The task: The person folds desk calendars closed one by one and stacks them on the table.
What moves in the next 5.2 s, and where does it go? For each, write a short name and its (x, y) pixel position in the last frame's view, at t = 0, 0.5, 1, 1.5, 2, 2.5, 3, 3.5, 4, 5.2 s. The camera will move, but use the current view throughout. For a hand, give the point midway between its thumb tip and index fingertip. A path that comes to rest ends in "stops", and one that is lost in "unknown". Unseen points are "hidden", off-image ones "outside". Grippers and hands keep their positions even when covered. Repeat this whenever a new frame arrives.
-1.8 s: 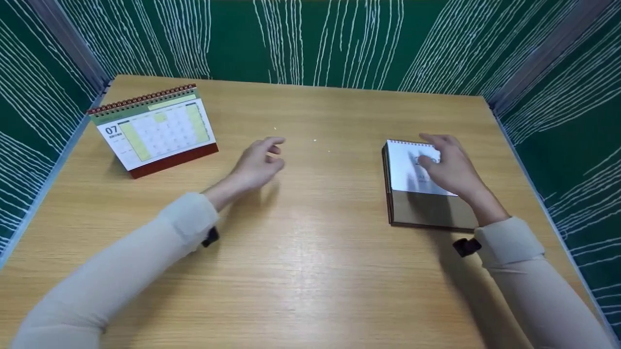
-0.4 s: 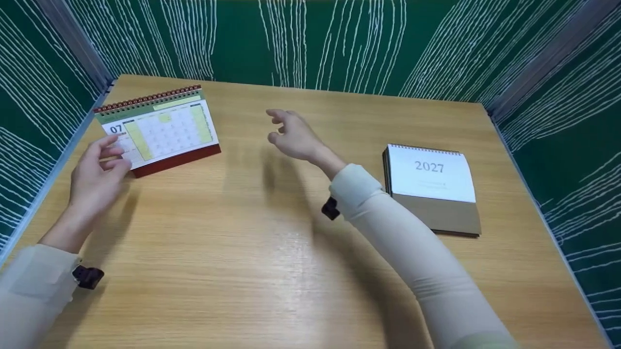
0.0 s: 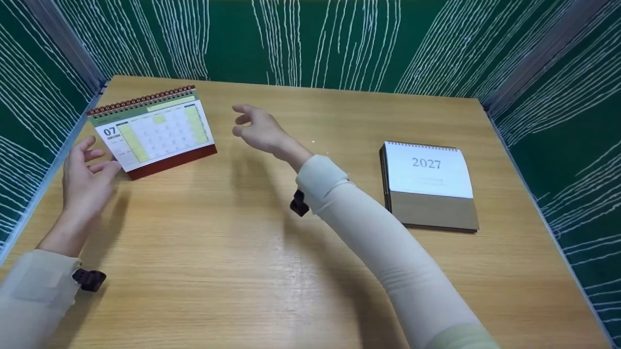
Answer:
left hand: (117, 144) (124, 143) (129, 142) (132, 141) (131, 141) (134, 140) (126, 134) (120, 133) (122, 132) (118, 139)
right hand: (246, 116) (222, 110) (213, 107) (209, 95) (202, 91) (200, 84) (200, 75) (202, 74) (208, 75) (212, 93)

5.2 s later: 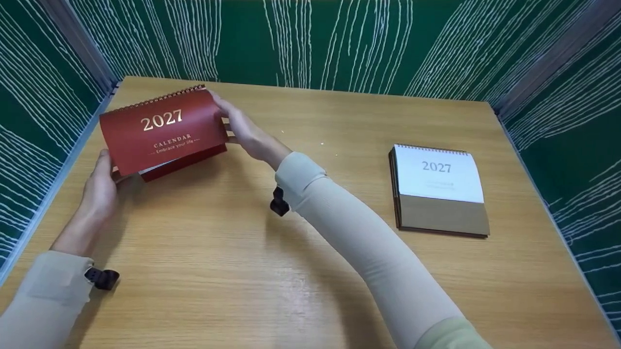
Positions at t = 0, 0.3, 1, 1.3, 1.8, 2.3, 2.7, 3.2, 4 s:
red 2027 desk calendar: (166, 133) (166, 133) (168, 133) (169, 134) (169, 134) (172, 138) (181, 140) (216, 137) (305, 150)
left hand: (131, 140) (131, 142) (131, 135) (128, 133) (129, 134) (131, 135) (142, 134) (180, 128) (272, 133)
right hand: (224, 95) (226, 95) (224, 105) (222, 100) (223, 100) (225, 103) (237, 103) (275, 104) (365, 126)

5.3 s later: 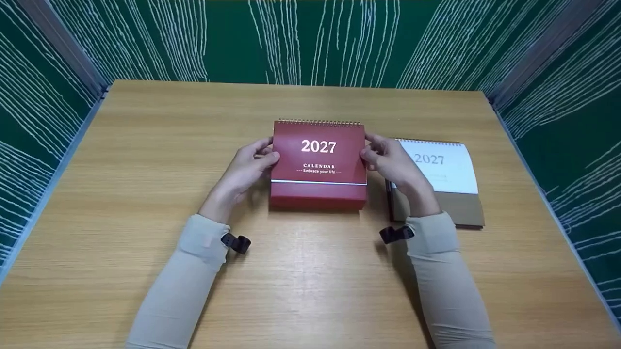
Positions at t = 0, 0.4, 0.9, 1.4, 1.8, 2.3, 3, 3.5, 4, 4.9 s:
red 2027 desk calendar: (318, 165) (317, 167) (317, 168) (316, 169) (315, 171) (314, 175) stops
left hand: (290, 144) (290, 144) (290, 147) (289, 149) (290, 150) (290, 153) (292, 152) (291, 149) (291, 133) (310, 151)
right hand: (374, 138) (368, 141) (367, 139) (365, 141) (364, 145) (361, 148) (359, 151) (359, 147) (354, 135) (333, 152)

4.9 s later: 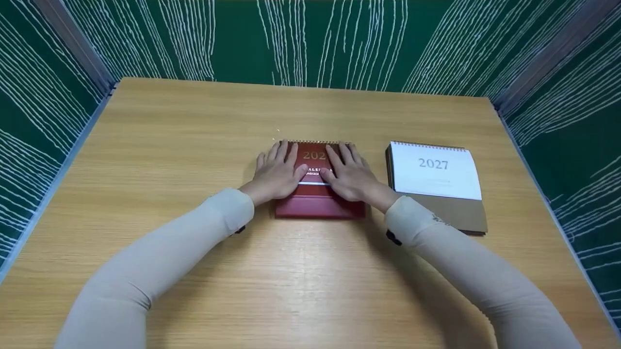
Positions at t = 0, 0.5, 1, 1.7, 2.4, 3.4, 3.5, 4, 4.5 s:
left hand: (314, 152) (315, 157) (315, 160) (315, 160) (314, 161) (290, 150) (287, 150) (285, 157) (287, 159)

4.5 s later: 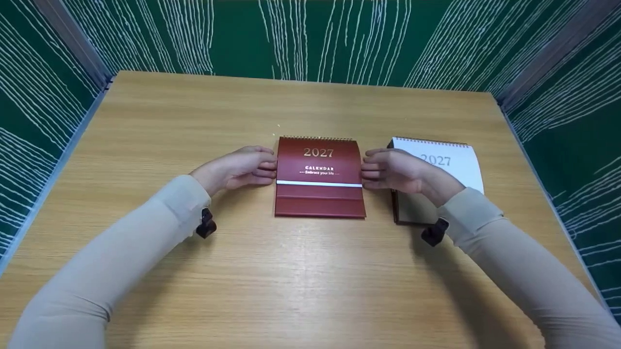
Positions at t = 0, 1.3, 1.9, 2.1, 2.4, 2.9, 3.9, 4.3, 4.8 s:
red 2027 desk calendar: (319, 176) (315, 169) (339, 156) (366, 156) (394, 158) (437, 169) (443, 178) stops
left hand: (288, 155) (295, 154) (311, 140) (336, 141) (363, 143) (403, 152) (412, 162) (411, 166) (410, 167)
right hand: (379, 155) (363, 151) (389, 138) (416, 137) (443, 140) (486, 150) (491, 163) (489, 166) (486, 166)

